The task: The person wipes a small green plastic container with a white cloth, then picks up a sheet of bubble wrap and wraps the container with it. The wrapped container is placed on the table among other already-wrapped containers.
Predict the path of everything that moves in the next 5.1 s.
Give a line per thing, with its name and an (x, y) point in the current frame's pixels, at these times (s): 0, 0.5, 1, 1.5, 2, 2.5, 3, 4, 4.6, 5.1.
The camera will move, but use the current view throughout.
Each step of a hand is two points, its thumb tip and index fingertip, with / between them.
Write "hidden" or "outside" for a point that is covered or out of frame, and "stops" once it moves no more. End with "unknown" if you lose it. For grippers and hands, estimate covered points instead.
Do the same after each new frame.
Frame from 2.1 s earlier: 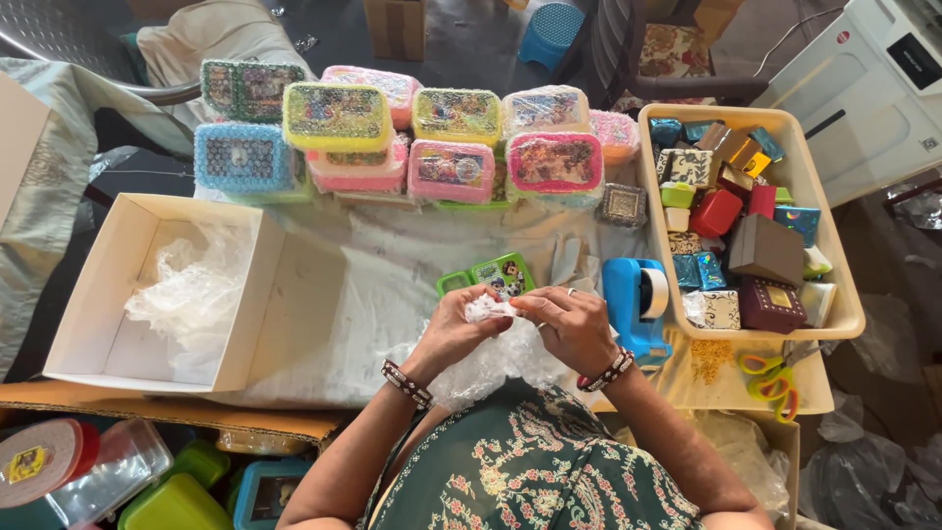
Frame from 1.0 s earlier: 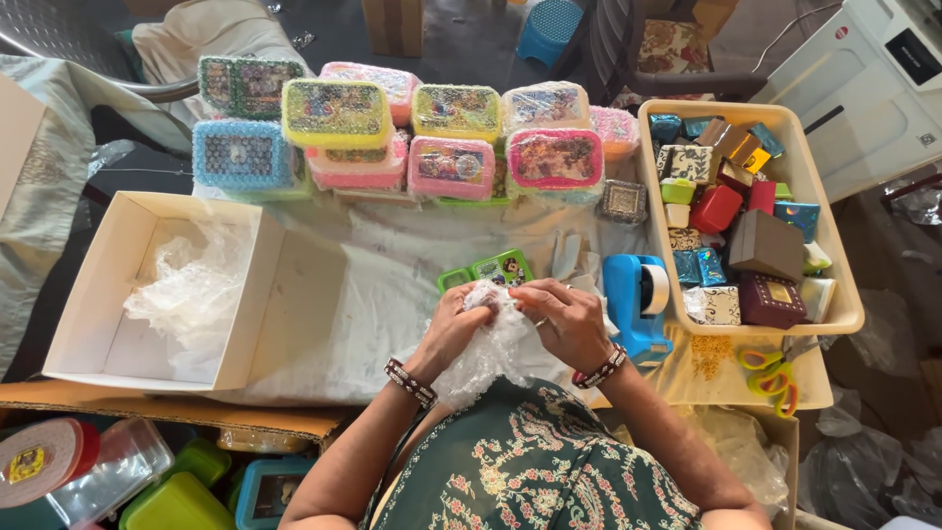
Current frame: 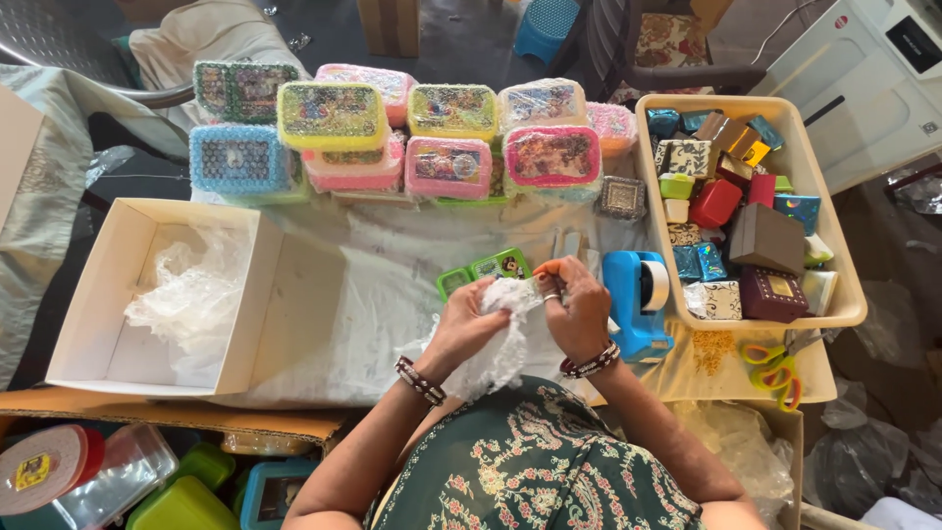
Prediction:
clear bubble wrap sheet: (489, 346) (480, 345) (493, 350) (488, 341) (459, 323) (423, 298) (339, 292) (460, 306) (484, 311) (498, 310)
left hand: (511, 314)/(515, 297) (512, 310)/(513, 299) (531, 330)/(529, 323) (526, 322)/(513, 314) (445, 288)/(445, 273) (344, 245)/(349, 242) (374, 223)/(380, 219) (482, 249)/(487, 231) (457, 250)/(442, 256) (419, 301)/(405, 293)
right hand: (543, 273)/(544, 275) (536, 292)/(523, 284) (547, 274)/(540, 274) (551, 265)/(544, 266) (614, 235)/(604, 232) (638, 247)/(632, 246) (745, 302)/(742, 299) (629, 424)/(632, 428) (562, 305)/(553, 290) (597, 244)/(594, 261)

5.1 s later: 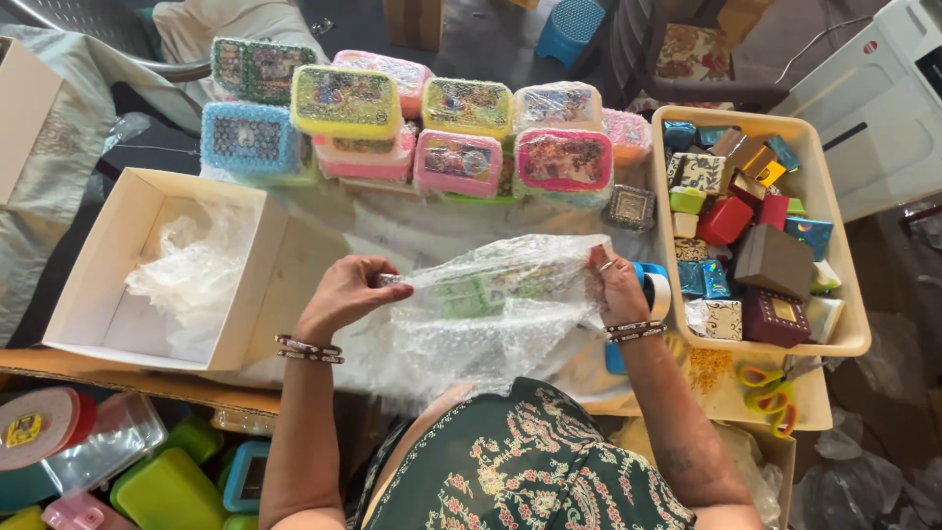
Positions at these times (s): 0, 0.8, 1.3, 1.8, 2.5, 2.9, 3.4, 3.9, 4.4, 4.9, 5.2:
clear bubble wrap sheet: (489, 306) (346, 294) (413, 292) (403, 302) (389, 330) (423, 334) (417, 317) (398, 324) (393, 324) (408, 325) (411, 335)
left hand: (409, 290)/(396, 281) (446, 257)/(454, 265) (481, 323)/(472, 273) (467, 283)/(448, 286) (489, 289)/(491, 289) (505, 322)/(487, 314) (496, 295)/(501, 292) (508, 310)/(506, 308) (505, 312)/(507, 307) (510, 324)/(521, 305) (509, 317)/(518, 294)
right hand: (594, 248)/(589, 265) (506, 299)/(515, 253) (533, 286)/(532, 279) (535, 285)/(537, 280) (508, 309)/(505, 286) (524, 286)/(523, 285) (526, 276)/(536, 251) (538, 276)/(537, 265) (534, 278)/(536, 277) (519, 288)/(518, 286) (528, 299)/(528, 284)

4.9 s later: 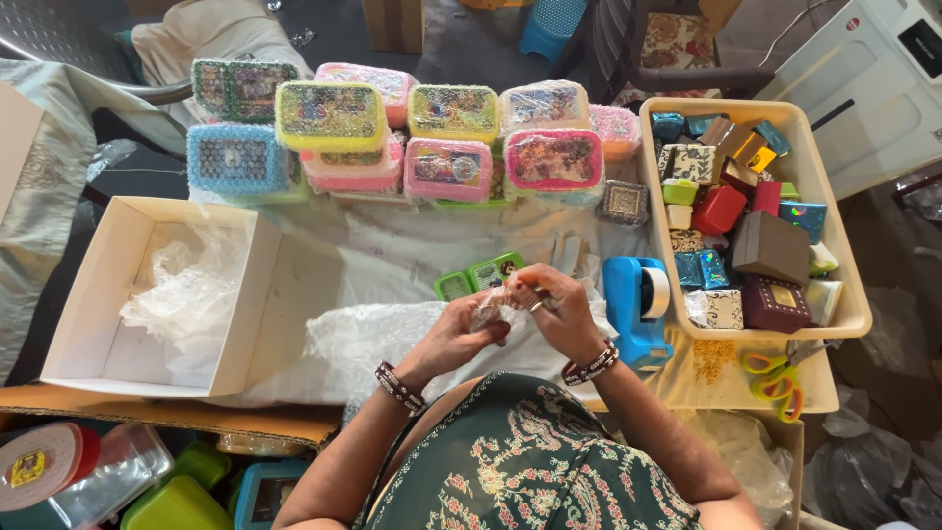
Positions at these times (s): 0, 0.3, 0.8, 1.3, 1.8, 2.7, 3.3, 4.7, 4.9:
clear bubble wrap sheet: (405, 336) (409, 346) (466, 360) (538, 350) (445, 315) (457, 329) (438, 331) stops
left hand: (507, 328)/(517, 308) (506, 320)/(513, 297) (572, 334)/(573, 306) (636, 374)/(587, 291) (531, 280)/(500, 238) (489, 308)/(483, 266) (483, 292)/(494, 274) (493, 328)/(486, 319) (488, 295)/(488, 289)
right hand: (514, 291)/(512, 288) (524, 301)/(523, 286) (586, 307)/(584, 301) (604, 325)/(591, 302) (590, 268)/(580, 265) (529, 275)/(532, 277) (489, 299)/(505, 267) (575, 244)/(576, 238) (579, 246)/(585, 220)

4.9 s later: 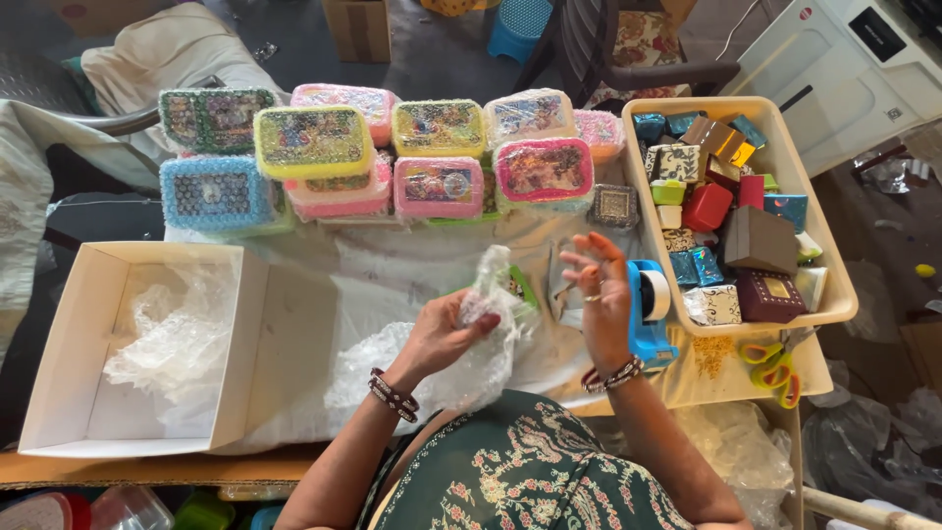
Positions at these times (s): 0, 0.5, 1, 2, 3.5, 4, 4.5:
clear bubble wrap sheet: (449, 361) (450, 356) (465, 353) (452, 330) (445, 356) (436, 356) (243, 330)
left hand: (499, 321)/(496, 314) (490, 314)/(493, 286) (453, 275)/(463, 275) (402, 255)/(411, 255) (504, 334)/(498, 284) (448, 280)/(459, 281) (318, 255)/(317, 236)
right hand: (587, 267)/(589, 238) (519, 313)/(516, 302) (508, 343)/(516, 306) (527, 320)/(535, 306) (559, 284)/(549, 298) (510, 348)/(515, 338) (465, 369)/(440, 318)

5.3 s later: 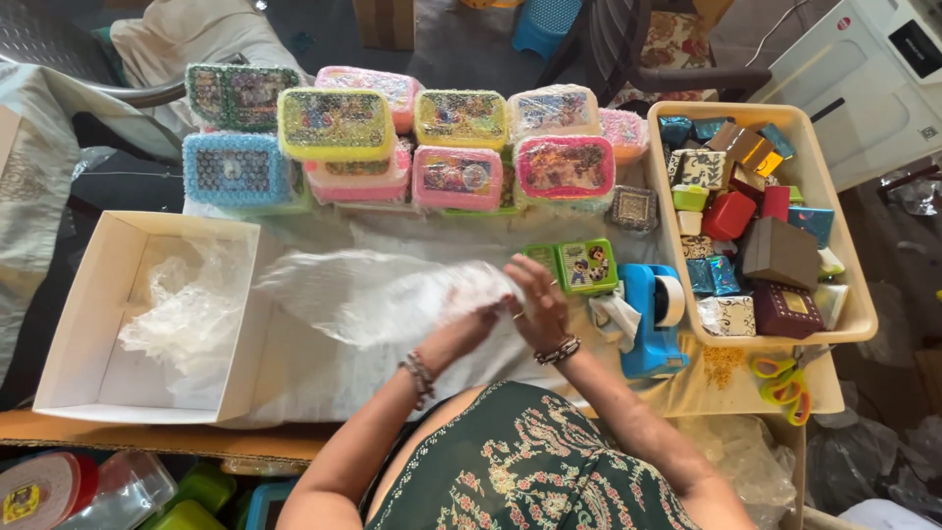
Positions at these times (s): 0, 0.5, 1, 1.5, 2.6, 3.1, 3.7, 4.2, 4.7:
clear bubble wrap sheet: (390, 297) (423, 312) (448, 313) (442, 305) (435, 305) stops
left hand: (499, 322)/(505, 303) (506, 372)/(517, 350) (473, 326)/(465, 315) (491, 336)/(480, 277) (412, 244)/(405, 230) (463, 314)/(474, 298) (474, 266)/(471, 239) (476, 334)/(466, 289) (474, 338)/(458, 283)
right hand: (504, 289)/(513, 262) (498, 324)/(497, 319) (546, 301)/(549, 301) (483, 355)/(474, 329) (489, 358)/(483, 304) (496, 364)/(481, 316) (500, 367)/(477, 328) (499, 367)/(481, 327) (499, 367)/(485, 328)

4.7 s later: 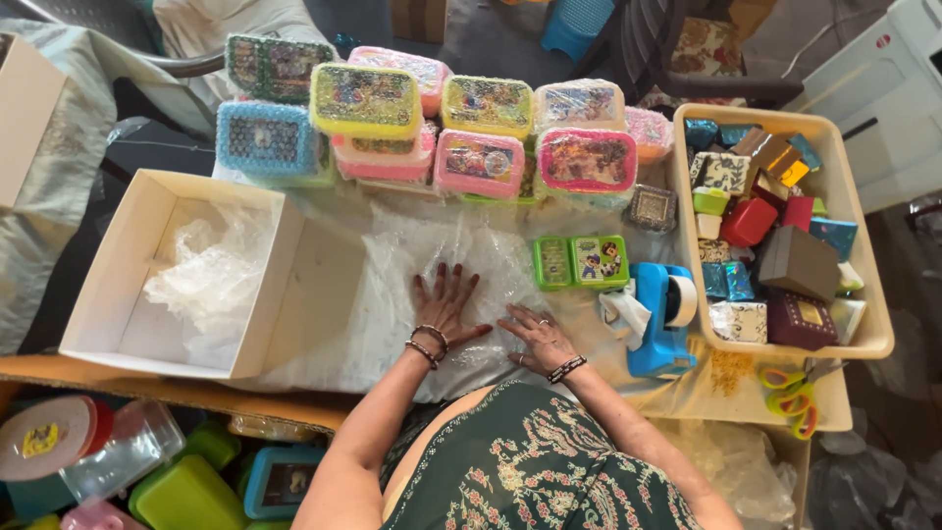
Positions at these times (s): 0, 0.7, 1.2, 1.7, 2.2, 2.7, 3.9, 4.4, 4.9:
clear bubble wrap sheet: (446, 291) (446, 291) (446, 291) (446, 291) (446, 291) (446, 291) (446, 286) (436, 301) (423, 333)
left hand: (488, 330)/(476, 274) (514, 342)/(501, 304) (515, 345)/(503, 301) (511, 348)/(484, 295) (509, 351)/(485, 296) (504, 338)/(484, 296) (451, 265)/(468, 243) (419, 294)/(439, 271) (322, 341)/(338, 321)
right hand: (512, 361)/(500, 320) (532, 355)/(525, 321) (527, 343)/(523, 315) (502, 337)/(492, 299) (503, 339)/(494, 296) (555, 292)/(556, 243) (503, 351)/(510, 276) (554, 287)/(544, 278) (520, 360)/(524, 348)

